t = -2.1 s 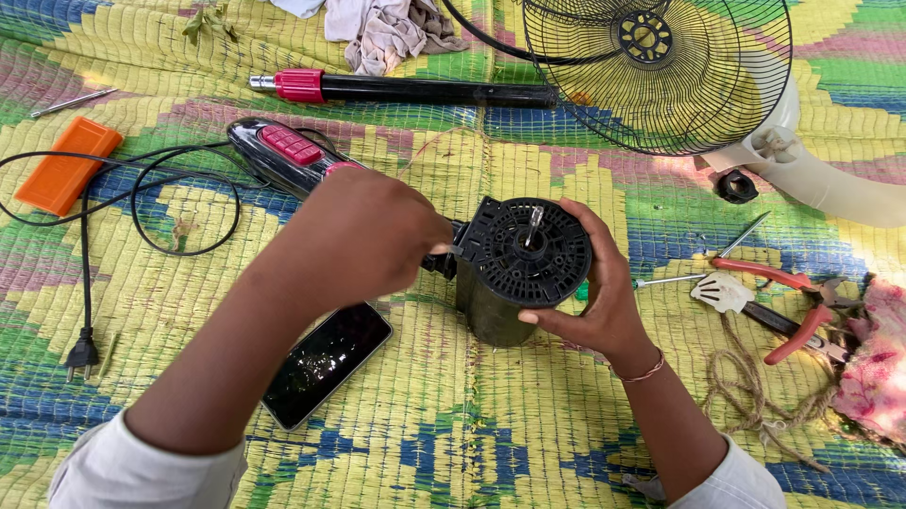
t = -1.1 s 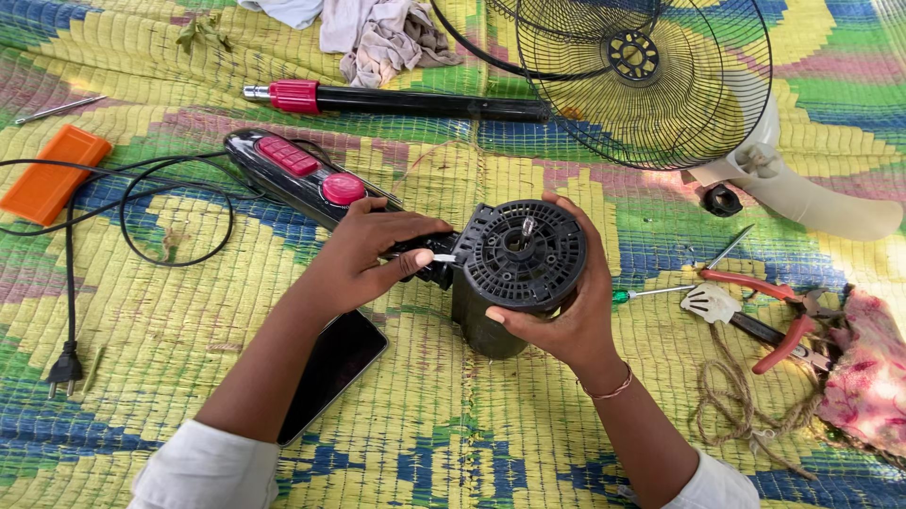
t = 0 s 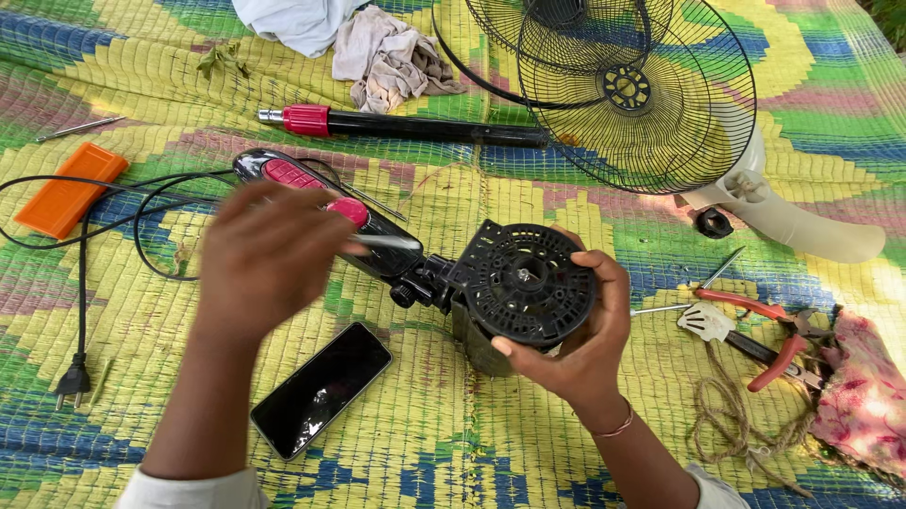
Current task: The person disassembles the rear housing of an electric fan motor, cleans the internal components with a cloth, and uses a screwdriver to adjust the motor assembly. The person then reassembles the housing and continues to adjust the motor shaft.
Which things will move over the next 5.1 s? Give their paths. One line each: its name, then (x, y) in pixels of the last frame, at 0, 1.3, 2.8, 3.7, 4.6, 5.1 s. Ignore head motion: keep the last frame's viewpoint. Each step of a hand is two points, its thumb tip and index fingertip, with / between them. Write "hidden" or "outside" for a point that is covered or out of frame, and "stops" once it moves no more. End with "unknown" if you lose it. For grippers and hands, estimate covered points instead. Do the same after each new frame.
round black vented motor cover: (527, 281) (651, 239) (584, 261) (605, 261) stops
black fan motor body with red controls: (403, 266) (428, 284) (400, 330) (393, 317) (377, 299) (377, 299)
flat-tipped metal screwdriver shaft: (379, 242) (441, 249) (434, 273) (426, 259) (548, 249) (734, 273)
left hand: (361, 225)/(355, 222) (425, 255)/(427, 253) (425, 276)/(409, 283) (415, 264)/(401, 272) (557, 273)/(554, 267) (583, 245)/(560, 198)
right hand: (500, 344)/(569, 254) (743, 252)/(618, 230) (634, 264)/(608, 276) (491, 425)/(463, 356) (558, 325)/(573, 275) (742, 269)/(740, 267)

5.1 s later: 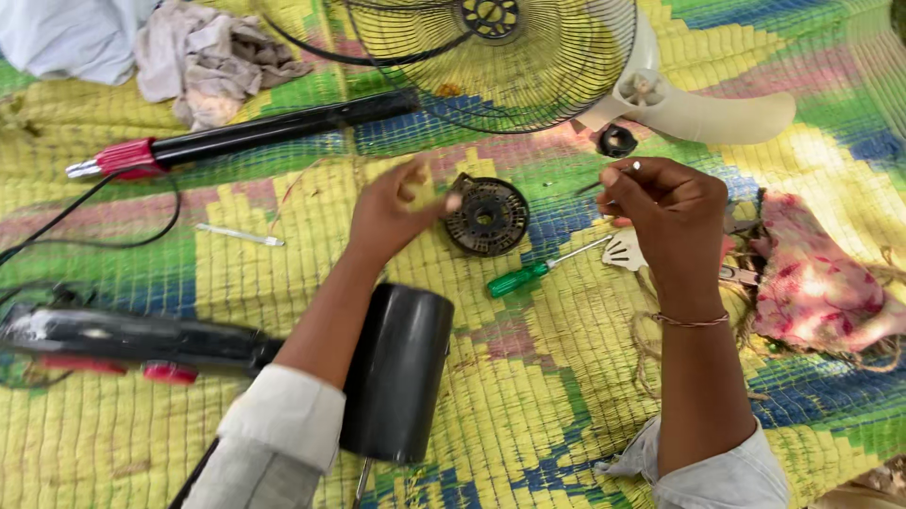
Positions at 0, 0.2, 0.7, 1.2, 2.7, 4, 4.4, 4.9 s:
round black vented motor cover: (486, 216) (486, 216) (484, 208) (471, 214) (488, 187) stops
flat-tipped metal screwdriver shaft: (606, 178) (607, 213) (548, 281) (539, 270) (498, 213) (525, 211) (533, 214) (539, 203)
left hand: (457, 199)/(421, 152) (450, 262)/(425, 194) (451, 237)/(439, 193) (452, 269)/(433, 180) (452, 239)/(442, 172) (457, 243)/(449, 175) stops
right hand: (611, 172)/(611, 169) (607, 173)/(608, 184) (552, 274)/(556, 274) (516, 284)/(515, 275) (498, 240)/(492, 206) (522, 218)/(520, 204) (528, 221)/(529, 206) (545, 211)/(536, 196)

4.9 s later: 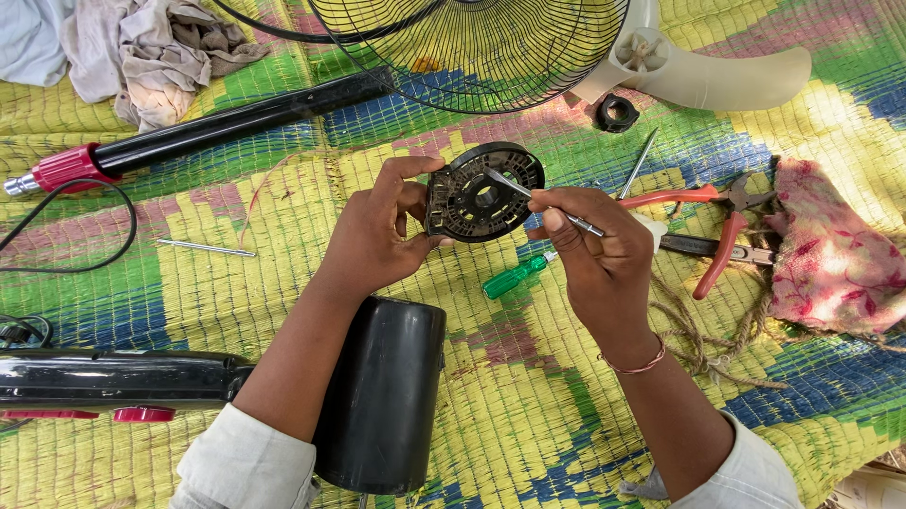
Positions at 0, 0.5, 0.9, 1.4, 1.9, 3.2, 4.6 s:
flat-tipped metal screwdriver shaft: (542, 202) (543, 195) (518, 217) (539, 205) (535, 210) (519, 200) (494, 221)
right hand: (550, 212)/(538, 193) (564, 203)/(545, 188) (537, 228)/(520, 216) (552, 215)/(537, 205) (543, 222)/(529, 211) (532, 215)/(540, 193) (513, 239)/(506, 221)

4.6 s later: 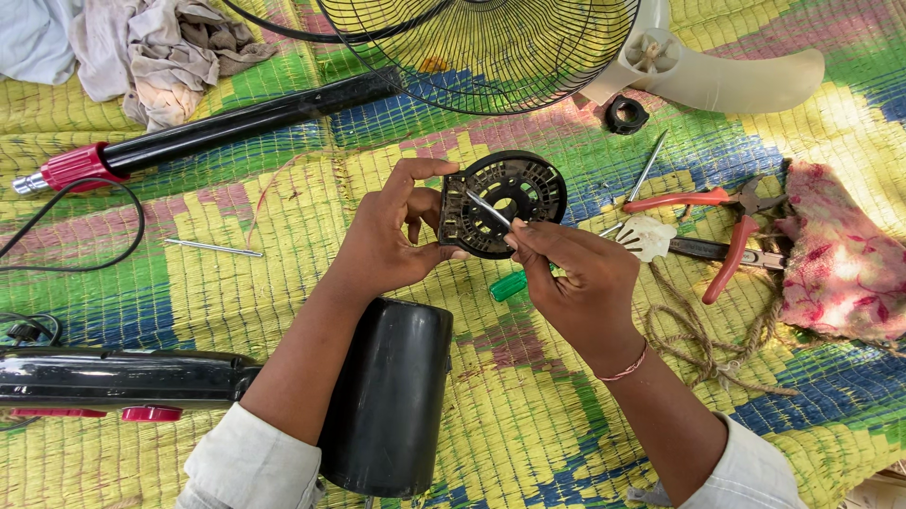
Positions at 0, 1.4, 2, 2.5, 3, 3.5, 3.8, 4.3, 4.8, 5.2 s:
round black vented motor cover: (504, 205) (505, 204) (503, 200) (501, 193) (515, 193) (493, 196) (477, 215) (429, 211) (444, 225) (450, 228)
flat-tipped metal screwdriver shaft: (504, 222) (512, 215) (516, 214) (517, 224) (518, 253) (523, 249) (513, 259) (541, 225) (479, 263) (465, 250)
left hand: (470, 255)/(451, 168) (469, 251)/(456, 172) (465, 250)/(453, 169) (437, 234)/(475, 184) (449, 221)/(504, 207) (472, 273)/(407, 123) (498, 305)/(454, 129) (452, 283)/(431, 132) (378, 187)/(483, 158) (393, 195)/(490, 163)
right hand: (523, 240)/(516, 222) (524, 234)/(522, 216) (528, 229)/(531, 212) (522, 240)/(515, 234) (521, 256)/(513, 252) (532, 249)/(523, 236) (530, 255)/(513, 244) (551, 231)/(542, 221) (499, 270)/(504, 252) (492, 275)/(495, 260)

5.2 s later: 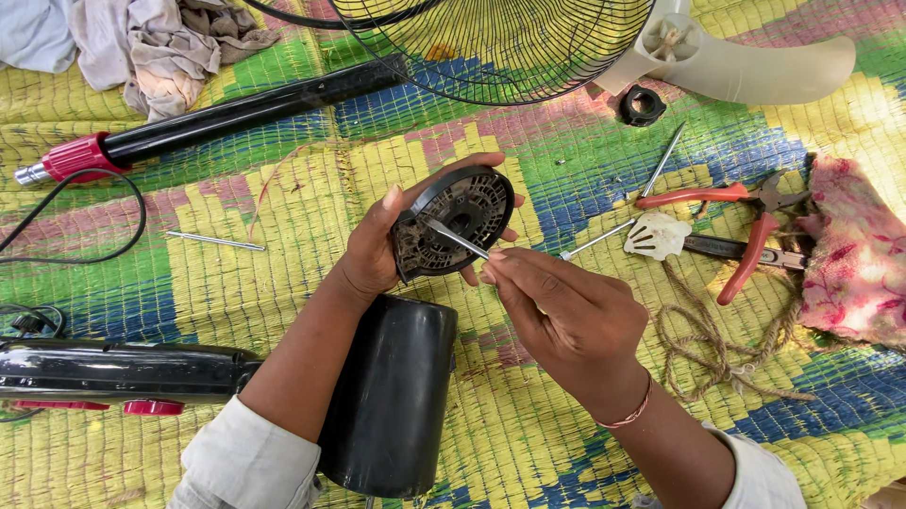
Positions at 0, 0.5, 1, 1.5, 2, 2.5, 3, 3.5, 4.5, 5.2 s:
round black vented motor cover: (453, 222) (454, 218) (453, 218) (462, 224) (463, 216) (457, 209) stops
flat-tipped metal screwdriver shaft: (469, 245) (466, 250) (468, 256) (463, 255) (471, 257) (465, 241) (461, 269) (449, 269) (457, 266) (458, 268)
left hand: (393, 189)/(496, 153) (396, 196)/(490, 144) (395, 198)/(491, 145) (417, 209)/(502, 157) (434, 223)/(494, 150) (417, 211)/(485, 136) (415, 205)/(478, 133) (414, 206)/(475, 129) (423, 226)/(483, 137) (431, 228)/(480, 137)
right hand: (496, 271)/(499, 255) (493, 275)/(494, 255) (499, 273)/(499, 258) (497, 272)/(489, 254) (528, 271)/(503, 256) (505, 269)/(500, 253) (489, 297)/(488, 280) (469, 293)/(473, 285) (500, 288)/(487, 273) (506, 298)/(483, 279)

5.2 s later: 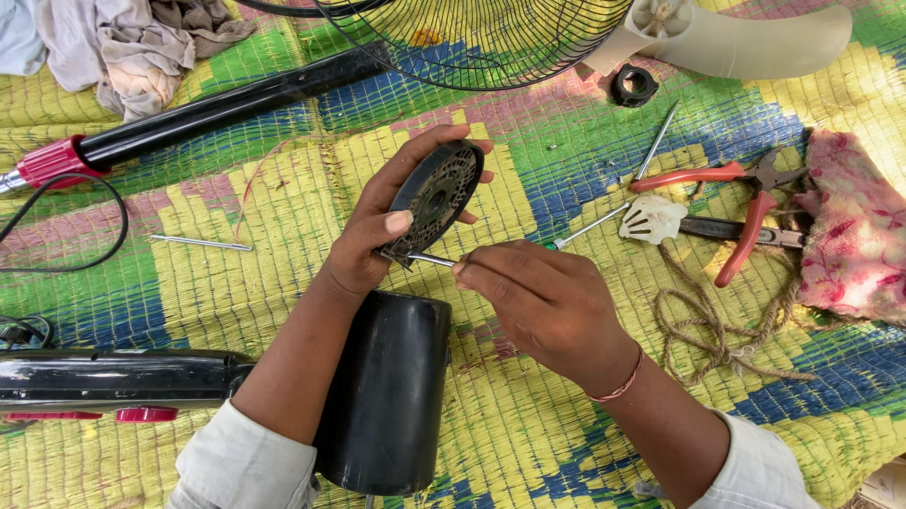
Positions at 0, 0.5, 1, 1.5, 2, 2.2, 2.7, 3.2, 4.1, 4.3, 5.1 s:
round black vented motor cover: (432, 199) (418, 189) (421, 191) (423, 197) (423, 201) (422, 198) (370, 168) (414, 193) stops
flat-tipped metal screwdriver shaft: (439, 260) (445, 258) (439, 252) (437, 248) (449, 249) (454, 254) (483, 241) (454, 247) (449, 249) (449, 247) (441, 257)
left hand: (405, 220)/(456, 123) (381, 201)/(435, 105) (388, 207)/(442, 108) (382, 203)/(449, 116) (387, 209)/(453, 125) (391, 209)/(450, 118) (331, 188)/(357, 73) (371, 200)/(435, 106) (372, 193)/(427, 108) stops
right hand: (490, 288)/(464, 270) (492, 280)/(471, 264) (469, 278)/(463, 259) (477, 250)/(459, 239) (488, 245)/(474, 240) (508, 257)/(485, 251) (509, 244)/(504, 234) (483, 262)/(482, 247) (494, 262)/(475, 249) (474, 254)/(467, 243) (497, 279)/(465, 260)

